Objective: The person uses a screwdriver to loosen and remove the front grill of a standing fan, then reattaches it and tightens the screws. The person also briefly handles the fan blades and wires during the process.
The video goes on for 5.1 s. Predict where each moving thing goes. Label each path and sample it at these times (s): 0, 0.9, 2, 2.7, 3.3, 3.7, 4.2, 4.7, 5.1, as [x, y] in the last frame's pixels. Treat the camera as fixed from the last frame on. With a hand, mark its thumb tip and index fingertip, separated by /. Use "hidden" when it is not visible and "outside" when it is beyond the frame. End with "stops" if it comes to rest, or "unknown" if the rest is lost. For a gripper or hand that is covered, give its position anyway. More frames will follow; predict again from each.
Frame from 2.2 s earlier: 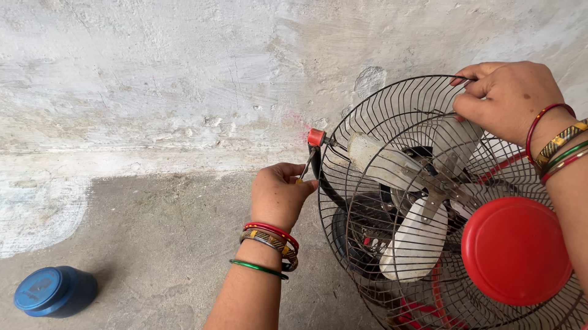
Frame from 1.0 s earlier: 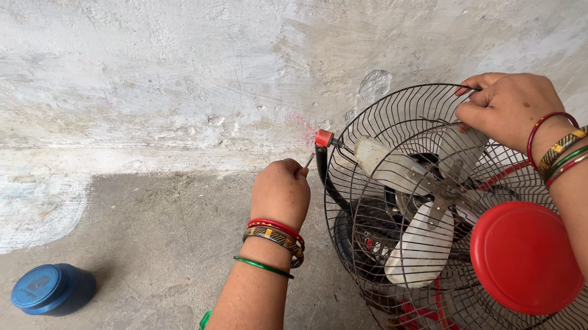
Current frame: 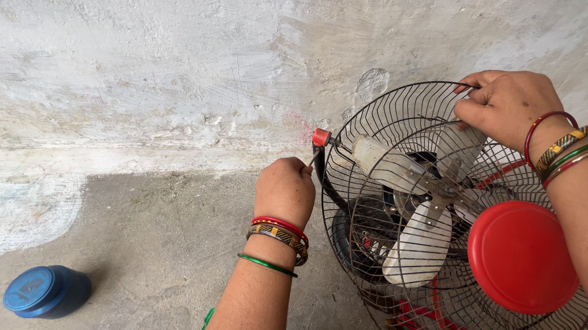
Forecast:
yellow screwdriver with green handle: [310, 165] [236, 256] [273, 234] [297, 166] [225, 264] [228, 263] stops
front wire grill with red cap: [493, 236] [496, 236] [506, 228] [501, 233] stops
left hand: [307, 167]/[305, 174] [309, 168]/[300, 175] [253, 153]/[263, 149] [303, 168]/[296, 156] [297, 175]/[305, 163] stops
right hand: [464, 108]/[469, 117] [467, 109]/[472, 119] [425, 110]/[427, 121] [471, 108]/[468, 127] [468, 109]/[466, 125] [467, 110]/[465, 131] [467, 108]/[465, 130] [469, 109]/[467, 127] [468, 109]/[466, 110]

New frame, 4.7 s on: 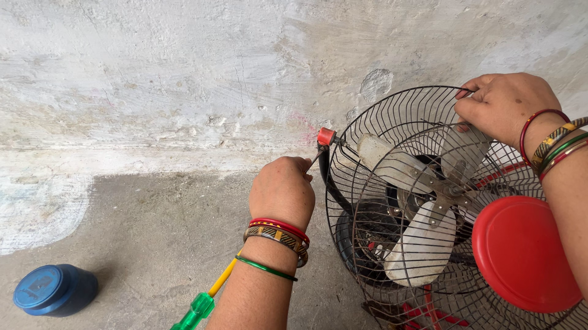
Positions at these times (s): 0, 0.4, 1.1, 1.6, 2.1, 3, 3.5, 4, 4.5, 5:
yellow screwdriver with green handle: [232, 264] [234, 264] [233, 286] [314, 169] [308, 191] [252, 262] [232, 300] [243, 285] [320, 155] [295, 147]
left hand: [301, 176]/[308, 164] [302, 176]/[308, 166] [304, 178]/[310, 164] [315, 176]/[314, 164] [314, 172]/[322, 163] [312, 177]/[310, 170] [311, 174]/[308, 170] [312, 174]/[310, 170] [313, 160]/[315, 163] [285, 133]/[305, 153]
right hand: [469, 110]/[468, 127] [468, 109]/[466, 110] [468, 109]/[468, 109] [471, 112]/[475, 129] [470, 112]/[474, 124] [469, 115]/[473, 131] [470, 113]/[473, 130] stops

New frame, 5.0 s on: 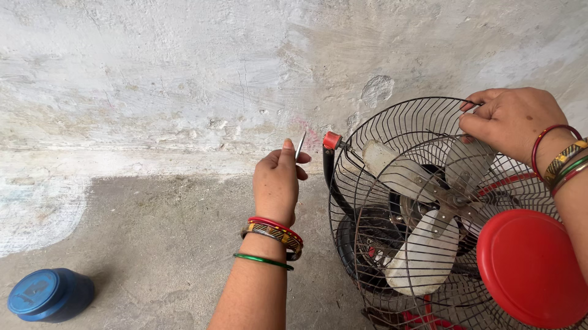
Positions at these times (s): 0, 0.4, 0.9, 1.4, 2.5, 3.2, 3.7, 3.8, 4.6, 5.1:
yellow screwdriver with green handle: [298, 153] [288, 238] [306, 194] [318, 154] [229, 285] [311, 178] [321, 177] [319, 181] [314, 174] [316, 175]
left hand: [289, 139]/[308, 159] [224, 140]/[246, 158] [286, 120]/[301, 133] [316, 161]/[318, 143] [301, 189]/[314, 165] [313, 182]/[314, 169] [317, 179]/[320, 160] [321, 190]/[323, 172] [315, 178]/[313, 169] [317, 177]/[317, 169]

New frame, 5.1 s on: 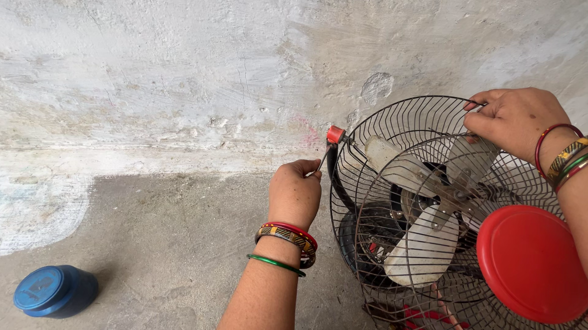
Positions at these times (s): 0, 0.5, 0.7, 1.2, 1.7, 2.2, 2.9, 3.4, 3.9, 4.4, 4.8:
yellow screwdriver with green handle: [317, 171] [320, 171] [321, 171] [318, 173] [324, 163] [329, 162] [321, 183] [329, 157] [309, 144] [323, 241] [285, 131]
left hand: [318, 172]/[318, 164] [320, 175]/[319, 167] [320, 177]/[323, 168] [319, 178]/[318, 162] [320, 170]/[327, 173] [325, 170]/[329, 172] [323, 169]/[328, 167] [328, 165]/[322, 170] [330, 154]/[315, 163] [322, 158]/[319, 163] [288, 131]/[304, 134]

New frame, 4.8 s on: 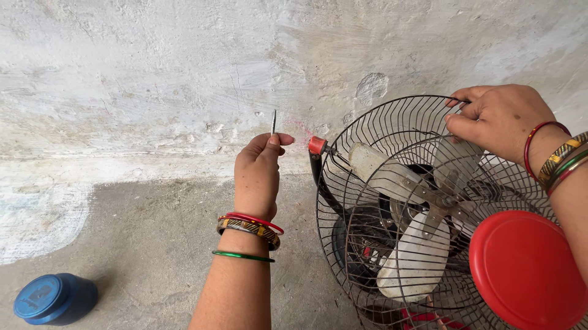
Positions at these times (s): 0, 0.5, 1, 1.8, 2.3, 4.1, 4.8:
yellow screwdriver with green handle: [273, 133] [301, 148] [326, 158] [273, 229] [280, 230] [276, 187] [278, 194]
front wire grill with red cap: [496, 248] [494, 244] [488, 245] [492, 230] [479, 233] [481, 196] [477, 201]
black fan with white blades: [441, 202] [437, 197] [436, 199] [433, 196] [425, 194] [419, 179] [416, 170]
left hand: [275, 134]/[293, 136] [299, 152]/[303, 138] [329, 164]/[325, 149] [329, 162]/[319, 143] [380, 198]/[339, 186] [354, 116]/[329, 134] [332, 127]/[321, 140]
right hand: [455, 122]/[464, 136] [459, 112]/[457, 130] [460, 113]/[463, 130] [470, 82]/[468, 99] [452, 92]/[454, 104] unknown

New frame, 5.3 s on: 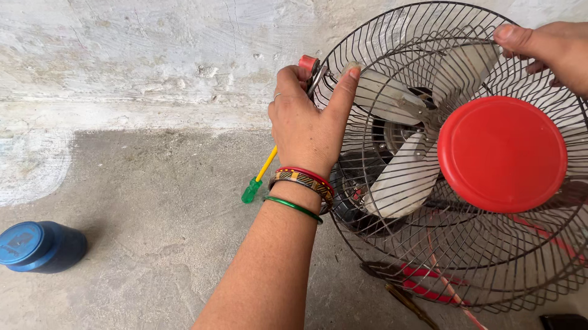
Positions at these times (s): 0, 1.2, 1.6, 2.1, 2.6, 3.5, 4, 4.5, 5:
yellow screwdriver with green handle: [274, 152] [272, 145] [279, 139] [274, 120] [283, 109] [294, 118] [300, 142] [329, 121] [326, 124]
front wire grill with red cap: [492, 165] [469, 173] [460, 184] [454, 151] [436, 209] [425, 170] [429, 176] [434, 194] [440, 214]
black fan with white blades: [432, 124] [428, 136] [428, 130] [425, 117] [429, 122] [408, 117] [412, 119] stops
left hand: [357, 74]/[312, 77] [425, 103]/[357, 18] [429, 121]/[354, 13] [427, 100]/[366, 2] [402, 74]/[348, 6] [399, 85]/[356, 49] [398, 96]/[371, 91] [373, 131]/[328, 143] [380, 141]/[336, 148]
right hand: [502, 36]/[515, 56] [496, 129]/[528, 74] [491, 127]/[511, 82] [491, 49]/[501, 22] [494, 43]/[491, 29] [520, 20]/[476, 50] [437, 115]/[457, 73] [468, 158]/[529, 87] [513, 199]/[557, 177]

